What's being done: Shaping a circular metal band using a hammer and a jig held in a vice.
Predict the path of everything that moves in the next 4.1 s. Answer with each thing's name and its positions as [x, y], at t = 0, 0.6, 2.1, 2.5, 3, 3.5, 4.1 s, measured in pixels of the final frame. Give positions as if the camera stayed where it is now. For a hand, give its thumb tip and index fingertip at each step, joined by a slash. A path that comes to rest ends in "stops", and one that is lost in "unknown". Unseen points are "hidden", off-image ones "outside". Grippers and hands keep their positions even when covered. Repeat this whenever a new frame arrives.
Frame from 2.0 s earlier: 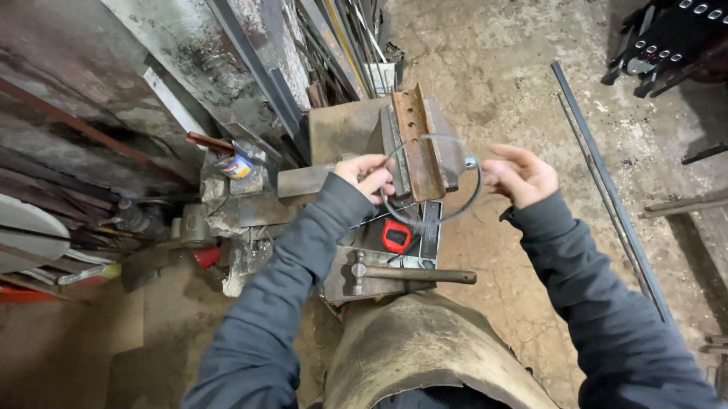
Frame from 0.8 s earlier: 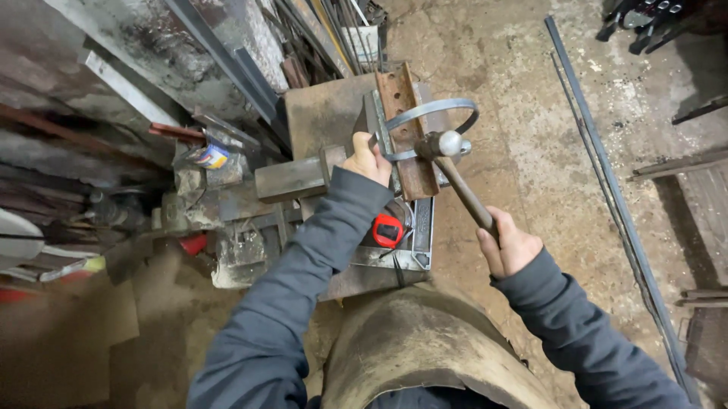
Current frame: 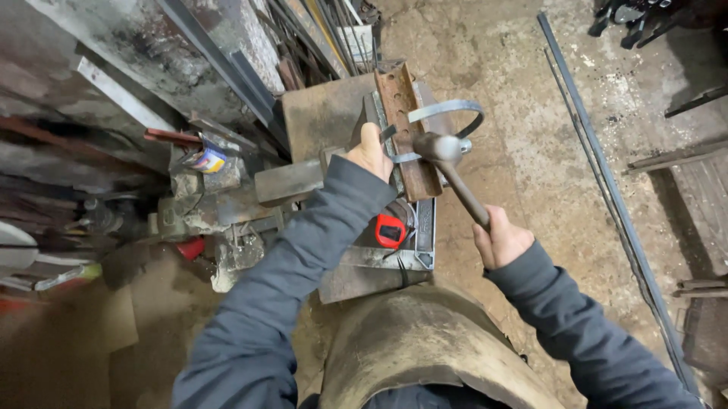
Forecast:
circular metal band: [432, 131] [431, 127] [432, 137] [436, 136] [390, 177] [400, 237] [414, 284]
wooden-handled ball-peen hammer: [461, 190] [461, 187] [465, 194] [463, 197] [391, 278] [405, 291] [405, 291]
left hand: [385, 155]/[377, 137] [390, 152]/[380, 128] [412, 132]/[395, 147] [420, 128]/[400, 144] [327, 132]/[329, 176] [350, 205]/[347, 234] [384, 250]/[383, 272]
right hand: [476, 227]/[483, 209] [477, 228]/[485, 210] [479, 236]/[488, 218] [478, 241]/[486, 225] [418, 285]/[415, 266] [444, 230]/[428, 213] [433, 254]/[435, 257]

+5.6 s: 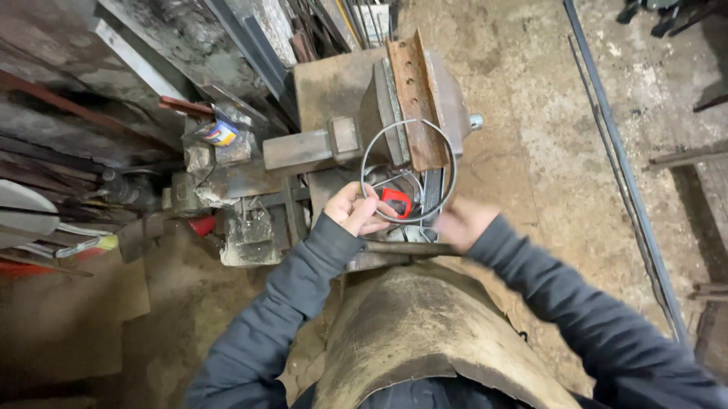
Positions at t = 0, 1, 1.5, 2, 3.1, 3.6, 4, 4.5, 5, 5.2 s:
circular metal band: [408, 170] [426, 97] [434, 103] [435, 103] [445, 106] [442, 109] [445, 104] [446, 107] [426, 112] [377, 129]
wooden-handled ball-peen hammer: [400, 248] [499, 160] [474, 153] [466, 155] [461, 172] [466, 177] [465, 168] [466, 179] [448, 218] [394, 247]
left hand: [372, 200]/[373, 199] [378, 112]/[384, 123] [393, 117]/[390, 123] [398, 104]/[389, 115] [429, 94]/[409, 100] [435, 95]/[413, 100] [442, 89]/[417, 95] [449, 85]/[427, 95] [431, 83]/[402, 96] [330, 95]/[333, 123]
right hand: [437, 231]/[444, 217] [502, 218]/[506, 205] [486, 202]/[498, 192] [485, 202]/[497, 193] [477, 216]/[490, 210] [476, 215]/[489, 207] [475, 212]/[488, 203] [476, 221]/[488, 213] [460, 248]/[466, 236] [421, 264]/[425, 246]

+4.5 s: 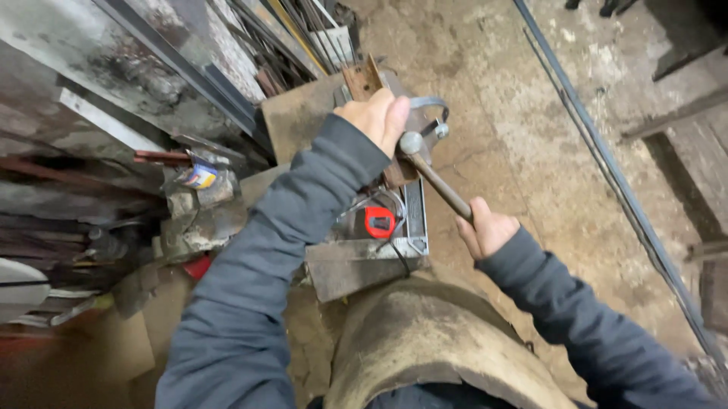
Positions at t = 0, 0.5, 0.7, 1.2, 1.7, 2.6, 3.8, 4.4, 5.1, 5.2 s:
circular metal band: [407, 124] [389, 131] [346, 153] [364, 215] [386, 241] [401, 275] [403, 231] [398, 187] stops
wooden-handled ball-peen hammer: [441, 187] [431, 227] [386, 263] [392, 263] stops
left hand: [406, 103]/[387, 114] [388, 104]/[364, 119] [294, 129]/[303, 154] [301, 225]/[322, 243] [331, 240]/[342, 231] [358, 267]/[363, 232] [354, 251]/[358, 236] [343, 206]/[350, 192] [351, 209]/[354, 195] [351, 210]/[354, 196]
right hand: [460, 226]/[470, 215] [450, 254]/[454, 241] [416, 276]/[416, 257] [413, 223]/[405, 211] [440, 234]/[429, 227] [440, 263]/[429, 238] [454, 213]/[437, 202] [452, 182]/[437, 166] stops

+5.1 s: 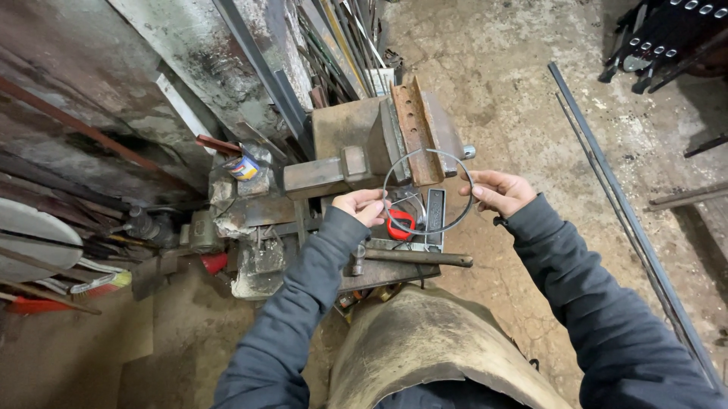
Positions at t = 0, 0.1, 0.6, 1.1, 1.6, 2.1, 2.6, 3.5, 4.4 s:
circular metal band: [428, 192] [427, 192] [427, 193] [428, 192] [428, 193] [429, 193] [429, 193] [437, 201] [430, 139]
wooden-handled ball-peen hammer: [407, 257] [407, 257] [407, 257] [407, 257] [407, 257] [407, 257] [407, 257] [407, 257] [428, 265]
left hand: [379, 204]/[384, 193] [379, 204]/[383, 194] [380, 203]/[383, 194] [380, 202]/[384, 194] [381, 203]/[385, 194] [382, 203]/[385, 195] [381, 203]/[385, 194] [431, 246]/[427, 214] [385, 133]/[389, 147]
right hand: [477, 188]/[465, 176] [476, 189]/[466, 177] [481, 186]/[467, 179] [480, 188]/[467, 179] [479, 188]/[468, 180] [479, 188]/[469, 181] [478, 191]/[468, 181] [465, 232]/[459, 217] [456, 280]/[461, 265]

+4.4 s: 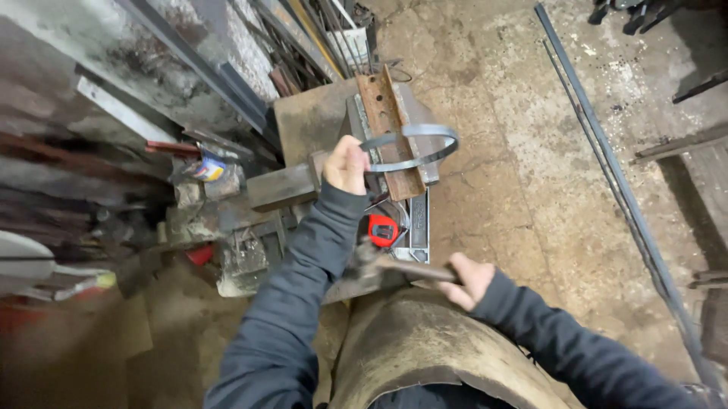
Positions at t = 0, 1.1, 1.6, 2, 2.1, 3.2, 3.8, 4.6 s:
circular metal band: [407, 148] [410, 136] [411, 140] [411, 141] [412, 139] [414, 138] stops
wooden-handled ball-peen hammer: [414, 270] [457, 193] [446, 197] [445, 196] [440, 193] [447, 197] [452, 195] [450, 217]
left hand: [356, 146]/[362, 156] [387, 135]/[375, 153] [393, 129]/[375, 148] [398, 126]/[378, 146] [401, 129]/[377, 149] [409, 128]/[380, 146] [415, 119]/[388, 140] [421, 121]/[390, 138]
right hand: [443, 287]/[448, 270] [471, 230]/[478, 213] [466, 233]/[475, 220] [465, 235]/[473, 218] [463, 232]/[473, 221] [467, 235]/[475, 219] [467, 233]/[475, 215] [467, 247]/[475, 228]

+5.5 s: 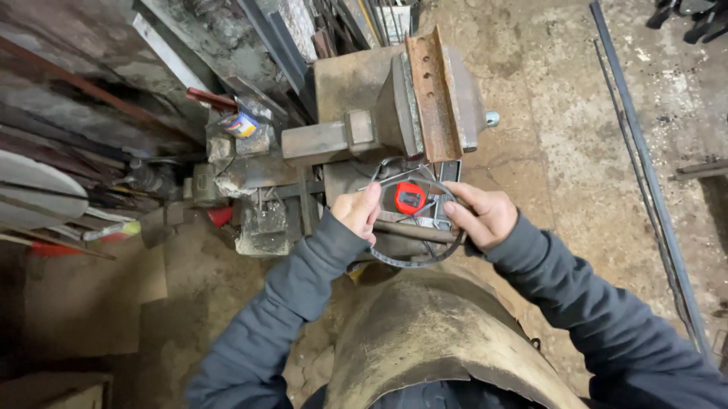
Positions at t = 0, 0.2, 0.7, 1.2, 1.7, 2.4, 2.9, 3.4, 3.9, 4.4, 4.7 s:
circular metal band: [416, 222] [419, 223] [423, 226] [425, 259] [421, 262] [425, 262] [441, 229] [447, 114] [471, 86] stops
wooden-handled ball-peen hammer: [416, 232] [416, 232] [416, 232] [416, 232] [416, 232] [416, 232] [416, 232] [421, 224] [471, 230] [508, 170] [505, 158]
left hand: [373, 183]/[368, 219] [376, 183]/[374, 222] [392, 186]/[390, 222] [394, 214]/[392, 239] [399, 222]/[394, 244] [393, 215]/[399, 239] [403, 249]/[389, 217] [426, 115]/[412, 132] [497, 59]/[467, 71] [486, 46]/[464, 80] [478, 40]/[461, 78]
right hand: [449, 206]/[439, 186] [452, 204]/[438, 185] [465, 198]/[448, 196] [460, 229]/[441, 227] [457, 248]/[437, 230] [462, 246]/[443, 229] [484, 217]/[471, 209] [442, 250]/[451, 217] [488, 254]/[491, 235] [515, 214]/[526, 191] [512, 201]/[524, 179]

